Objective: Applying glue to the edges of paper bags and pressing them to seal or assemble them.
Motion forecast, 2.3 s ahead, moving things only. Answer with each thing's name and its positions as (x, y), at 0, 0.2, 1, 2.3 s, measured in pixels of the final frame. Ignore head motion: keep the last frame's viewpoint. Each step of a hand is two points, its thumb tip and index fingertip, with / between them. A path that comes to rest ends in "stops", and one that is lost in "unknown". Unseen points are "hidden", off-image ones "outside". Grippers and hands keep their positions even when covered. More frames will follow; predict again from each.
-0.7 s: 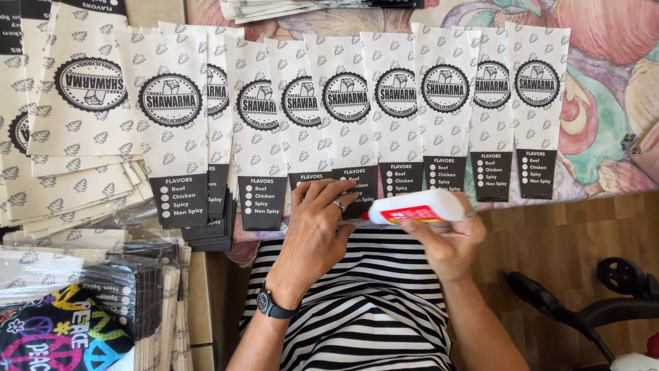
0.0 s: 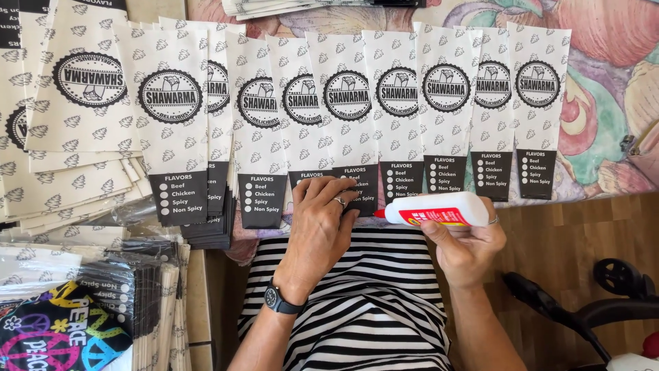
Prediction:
white glue bottle with red label: (435, 211) (407, 211) (427, 206) (350, 211)
left hand: (355, 213)/(356, 198) (350, 208)/(358, 199) (335, 204)/(358, 198) (316, 235)/(318, 208)
right hand: (429, 222)/(450, 201) (402, 224)/(421, 202) (423, 218)/(444, 197) (344, 227)/(358, 202)

